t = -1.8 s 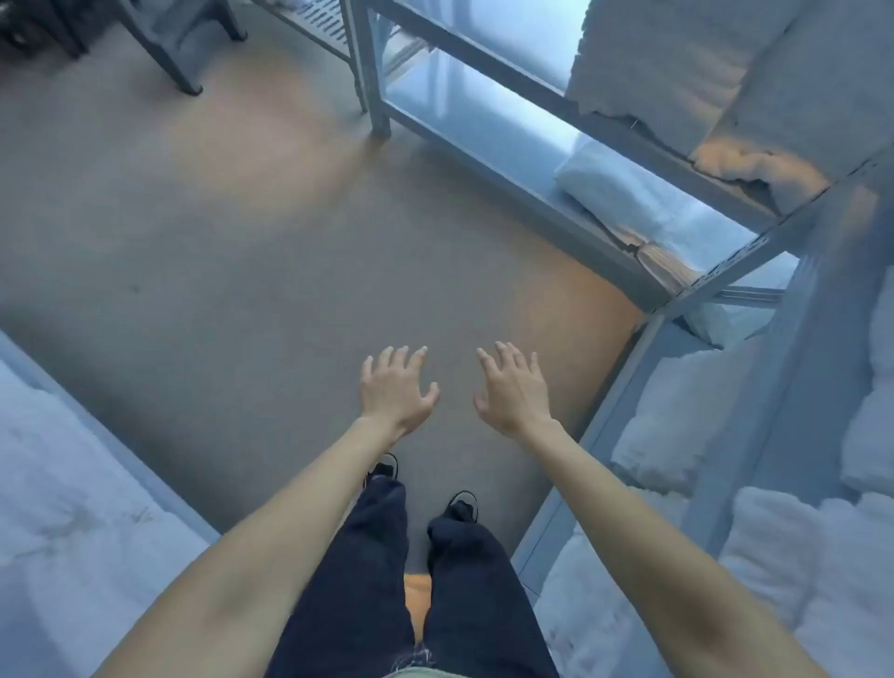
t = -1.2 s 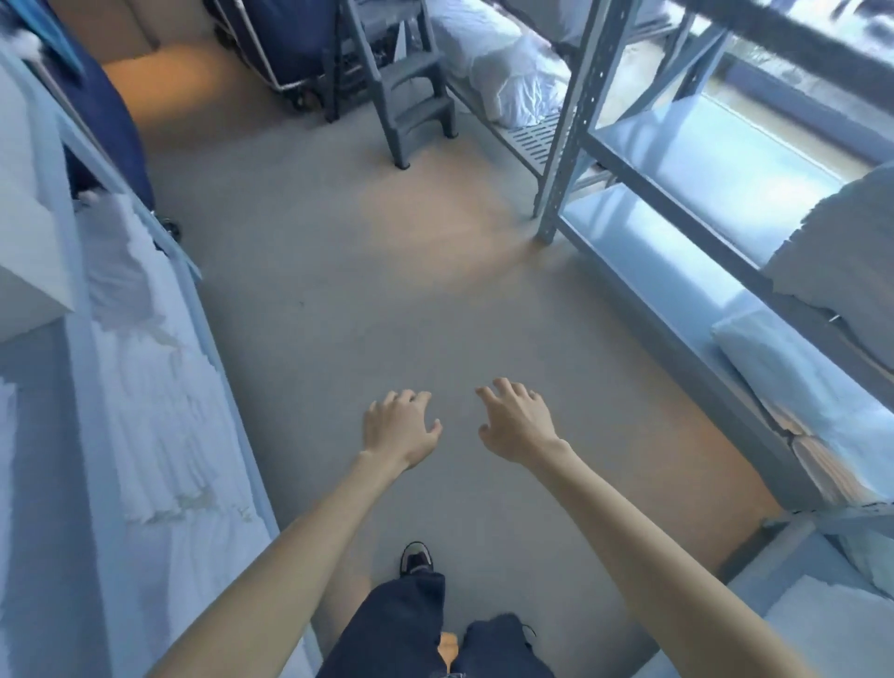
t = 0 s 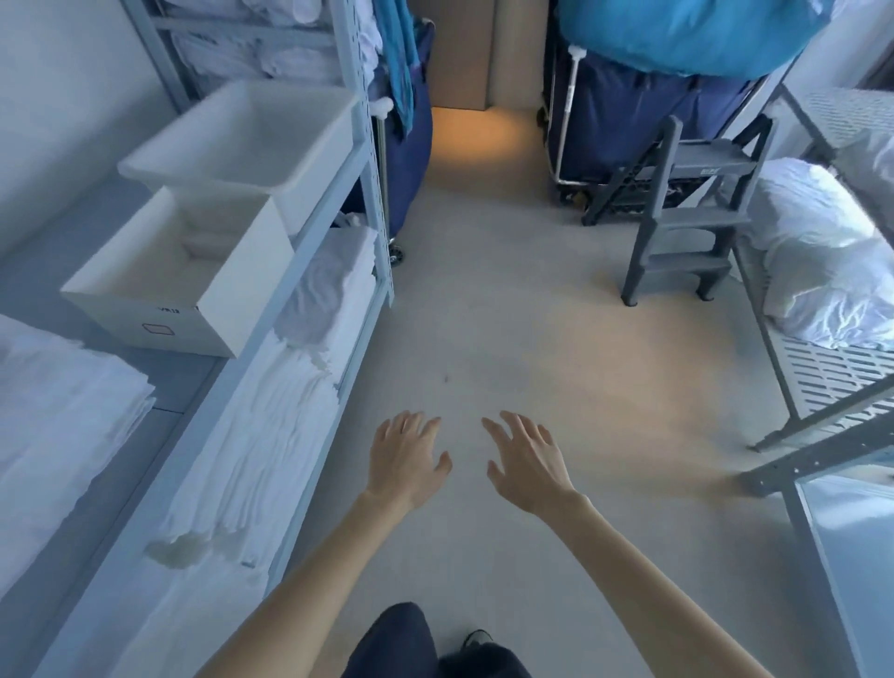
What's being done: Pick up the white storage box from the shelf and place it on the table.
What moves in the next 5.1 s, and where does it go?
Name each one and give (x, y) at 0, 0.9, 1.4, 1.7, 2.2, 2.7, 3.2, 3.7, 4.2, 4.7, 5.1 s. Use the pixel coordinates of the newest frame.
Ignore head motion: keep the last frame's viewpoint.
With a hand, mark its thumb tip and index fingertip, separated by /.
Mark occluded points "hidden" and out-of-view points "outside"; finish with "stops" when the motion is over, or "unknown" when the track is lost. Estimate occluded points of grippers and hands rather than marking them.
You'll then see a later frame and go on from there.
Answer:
white cardboard storage box: (182, 273) (182, 273) (182, 273) (182, 273) (216, 270) (230, 284) (287, 279) (444, 301) (726, 357) outside outside
left hand: (446, 445)/(437, 411) (364, 279)/(357, 259) (264, 287)/(235, 260) (252, 278)/(217, 250) (267, 312)/(245, 296) (253, 327)/(240, 311) (284, 308)/(276, 292) (429, 321)/(430, 298) (688, 370)/(708, 351) outside outside
right hand: (489, 458)/(487, 416) (406, 283)/(401, 255) (293, 250)/(265, 226) (259, 253)/(230, 235) (282, 274)/(274, 262) (281, 301)/(275, 285) (315, 284)/(316, 270) (460, 318)/(467, 291) (729, 390)/(763, 367) outside outside

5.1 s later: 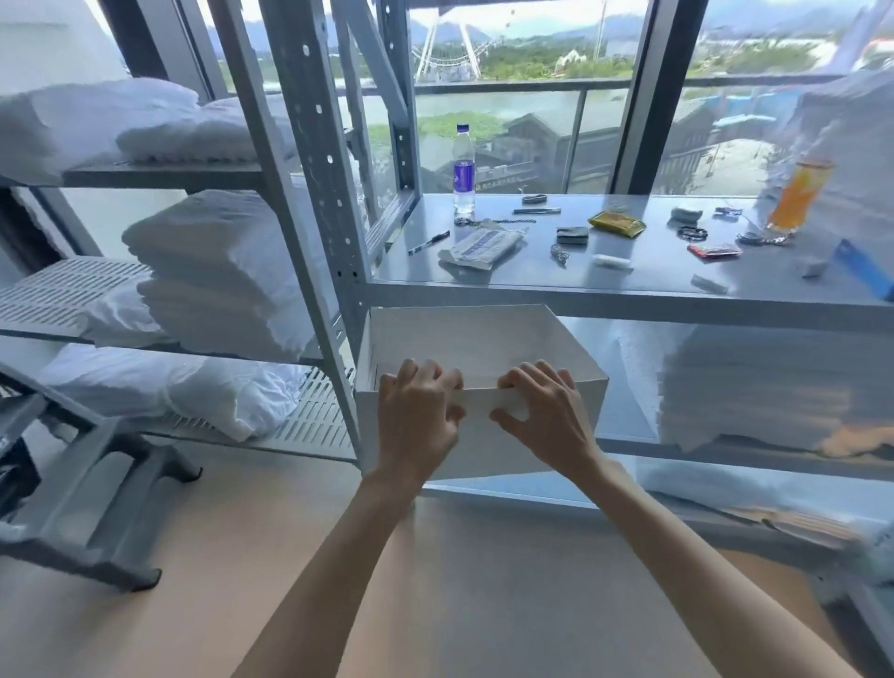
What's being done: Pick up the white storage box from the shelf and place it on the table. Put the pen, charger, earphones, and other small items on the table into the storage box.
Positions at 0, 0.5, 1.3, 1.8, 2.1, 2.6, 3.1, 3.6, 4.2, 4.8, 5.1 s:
white cardboard storage box: (475, 384) (492, 289) (494, 257) (494, 252) (495, 241) (496, 237) (482, 247) stops
white wrapped roll: (612, 261) (612, 261) (612, 261) (612, 261) (612, 261) (612, 261) (612, 261) (612, 261) (620, 255) (646, 232) (659, 227)
translucent white tube: (710, 284) (710, 284) (710, 284) (710, 284) (710, 284) (710, 284) (710, 284) (710, 284) (700, 273) (701, 258) (702, 251)
left hand: (455, 417)/(452, 393) (467, 295)/(465, 274) (471, 259)/(468, 239) (467, 260)/(469, 243) (466, 243)/(469, 234) (470, 236)/(473, 225) (565, 251)/(580, 231) (659, 288)/(656, 272) (642, 279)/(629, 255) (660, 257)/(653, 237) (611, 242)/(598, 225)
right hand: (494, 413)/(504, 391) (496, 295)/(508, 278) (497, 258)/(505, 239) (496, 256)/(502, 241) (495, 242)/(501, 231) (497, 234)/(503, 223) (603, 259)/(614, 232) (714, 297)/(718, 271) (698, 288)/(699, 269) (694, 261)/(693, 246) (754, 249)/(761, 237)

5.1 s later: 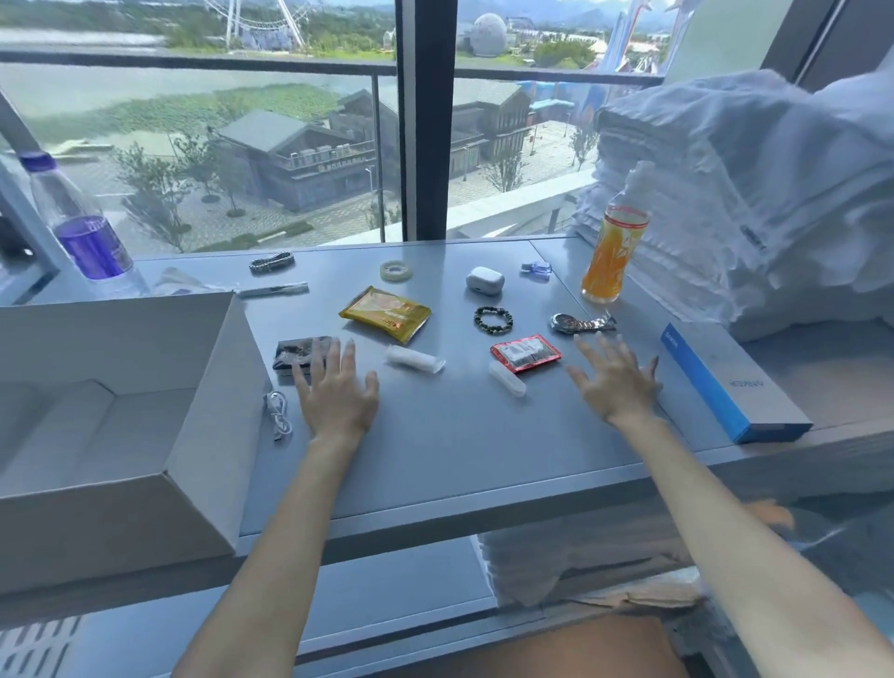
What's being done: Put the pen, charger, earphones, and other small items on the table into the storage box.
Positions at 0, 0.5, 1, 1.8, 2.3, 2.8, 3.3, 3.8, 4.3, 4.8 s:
white cardboard storage box: (119, 433) (119, 433) (119, 433) (119, 433) (119, 433) (119, 433) (119, 433) (119, 433) (29, 460) outside
white wrapped roll: (415, 359) (415, 359) (415, 359) (415, 359) (457, 352) stops
small black packet: (296, 355) (344, 341) (384, 338) (384, 338) (419, 315) stops
red-edged sachet: (525, 354) (497, 351) (504, 347) (498, 348) (505, 348) (505, 348) (486, 342) stops
coiled white cable: (277, 414) (277, 414) (271, 415) hidden hidden (409, 359) stops
blue and white Anker box: (733, 380) (733, 380) (733, 380) (733, 380) (733, 380) (697, 368) (616, 342) (559, 361) stops
yellow snack packet: (386, 313) (386, 313) (386, 313) (386, 313) (396, 294) stops
left hand: (367, 370)/(344, 338) (383, 360)/(361, 330) (345, 378)/(321, 355) (340, 397)/(308, 375) (456, 355)/(431, 325) (573, 382)/(571, 370) (520, 367)/(516, 352) (301, 384)/(290, 337) (143, 488)/(173, 422) outside
right hand: (571, 364)/(577, 338) (496, 350)/(495, 337) (564, 338)/(556, 320) (499, 367)/(492, 348) (572, 372)/(560, 344) (699, 390)/(690, 370) (596, 372)/(589, 345) (416, 362)/(394, 329) (236, 377)/(192, 340) (87, 446)/(33, 429)

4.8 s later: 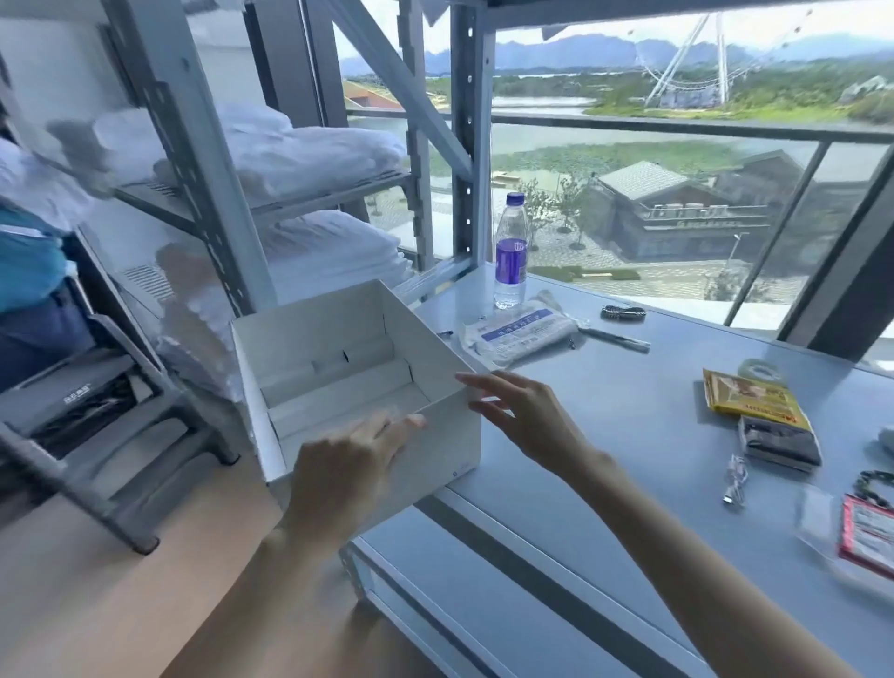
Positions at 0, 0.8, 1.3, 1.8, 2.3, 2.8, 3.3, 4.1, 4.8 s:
white cardboard storage box: (356, 398) (377, 399) (385, 399) (384, 390) (386, 386) (398, 374) (414, 351) (420, 348) (398, 364)
white and blue mask pack: (520, 333) (521, 330) (550, 338) (548, 336) (580, 370) (681, 431) stops
black gel pen: (444, 334) (444, 334) (444, 334) (440, 332) (498, 336) (580, 376) (612, 393) stops
silver metal chain: hidden hidden (495, 319) (512, 328) (528, 336) (630, 378) (646, 391) stops
purple-label water bottle: (511, 256) (511, 256) (511, 256) (511, 256) (511, 256) (511, 256) (511, 256) (514, 256) (660, 310)
left hand: (400, 435)/(418, 421) (470, 423)/(467, 373) (470, 423)/(471, 371) (477, 410)/(472, 369) (478, 403)/(481, 366) (495, 409)/(516, 359) (495, 388)/(524, 341) (500, 392)/(527, 344) (529, 386)/(546, 345)
right hand: (473, 403)/(456, 377) (492, 376)/(482, 357) (474, 349)/(464, 336) (459, 341)/(450, 335) (528, 357)/(522, 341) (616, 401)/(610, 387) (568, 308)/(569, 282) (508, 224)/(519, 209) (664, 274)/(672, 252)

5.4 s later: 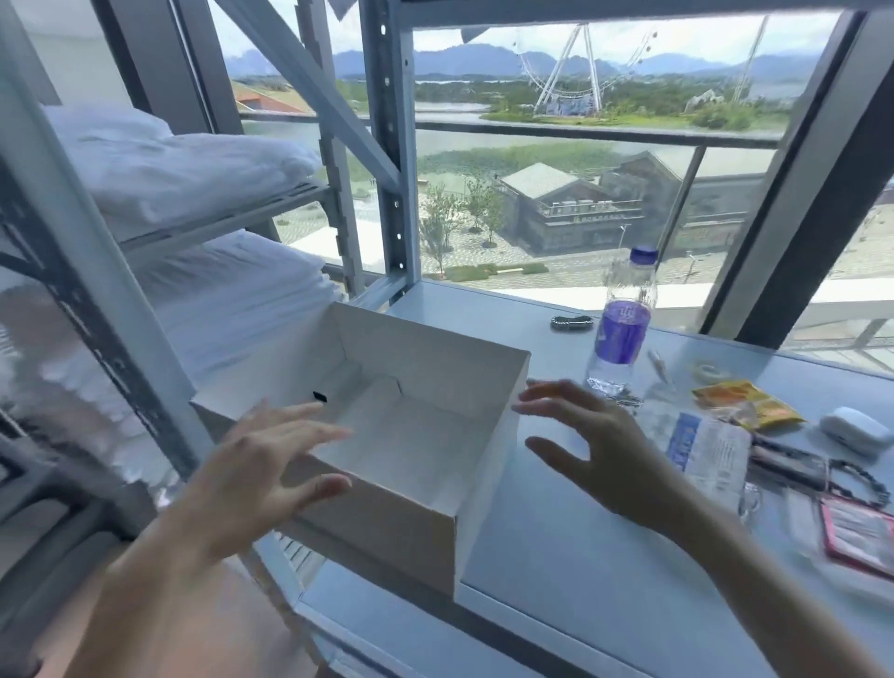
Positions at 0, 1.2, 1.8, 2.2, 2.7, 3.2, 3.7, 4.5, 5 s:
white cardboard storage box: (377, 433) (399, 446) (414, 435) stops
white and blue mask pack: (694, 450) (694, 450) (683, 469) (730, 499) (816, 571) stops
black gel pen: (587, 418) (587, 418) (587, 418) (587, 418) (587, 418) (598, 424) (696, 513) (696, 513) (647, 526)
slim silver pen: (659, 368) (659, 368) (659, 368) (659, 368) (659, 368) (659, 368) (659, 368) (664, 400) (728, 514)
left hand: (360, 484)/(364, 438) (440, 481)/(422, 472) (600, 541)/(638, 527) (684, 566)/(696, 524) (677, 575)/(666, 537) (646, 553)/(643, 538) (647, 562)/(664, 530) (679, 562)/(710, 534) (650, 583)/(665, 564)
right hand: (523, 440)/(510, 410) (545, 460)/(548, 448) (705, 543)/(693, 518) (763, 591)/(737, 566) (710, 486)/(700, 484) (628, 426)/(619, 424) (679, 436)/(669, 434) (707, 424)/(703, 422) (721, 534)/(746, 534)

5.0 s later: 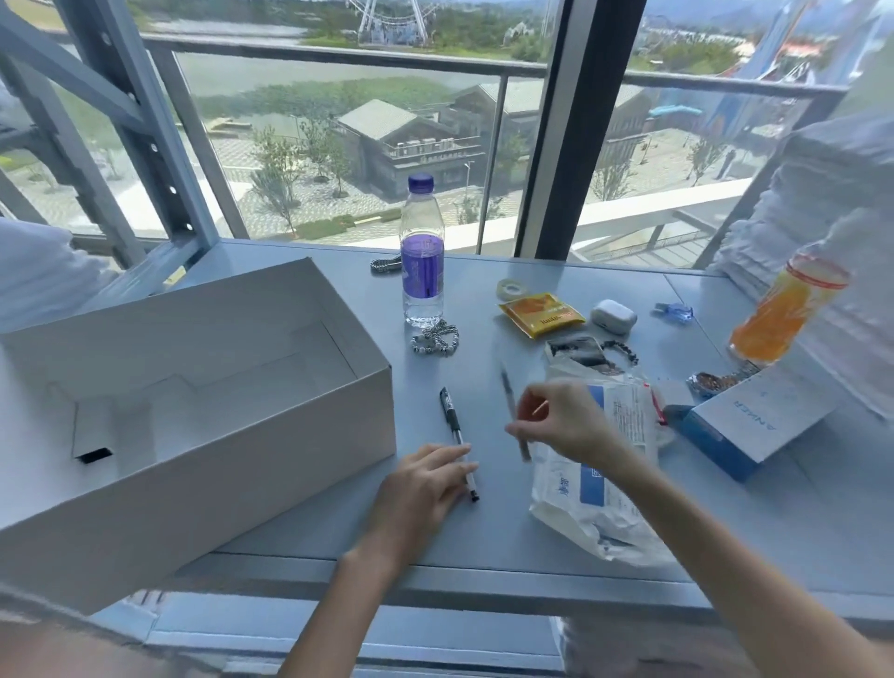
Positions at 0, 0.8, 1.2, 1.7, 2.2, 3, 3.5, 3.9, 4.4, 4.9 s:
white cardboard storage box: (189, 426) (189, 426) (199, 415) (197, 438) (264, 437) (258, 437) (242, 434) (243, 448) (187, 442) (187, 442)
black gel pen: (458, 440) (453, 456) (450, 322) (230, 356) (154, 422) (159, 462) (155, 469) (159, 462) stops
slim silver pen: (514, 411) (464, 453) (465, 326) (244, 354) (168, 437) (141, 474) stops
left hand: (463, 489)/(475, 468) (275, 448)/(301, 413) (257, 430)/(270, 422) (216, 491)/(240, 490) (49, 409)/(62, 331) (45, 396)/(66, 317) (52, 394)/(69, 314) (72, 380)/(87, 308) (139, 367)/(168, 311) (419, 471)/(427, 476)
right hand: (509, 430)/(522, 424) (456, 458)/(469, 459) (439, 331)/(460, 330) (227, 362)/(239, 348) (153, 421)/(159, 406) (179, 417)/(185, 406) (163, 435)/(190, 418) (157, 405)/(164, 394) (338, 426)/(327, 402) (568, 497)/(558, 469)

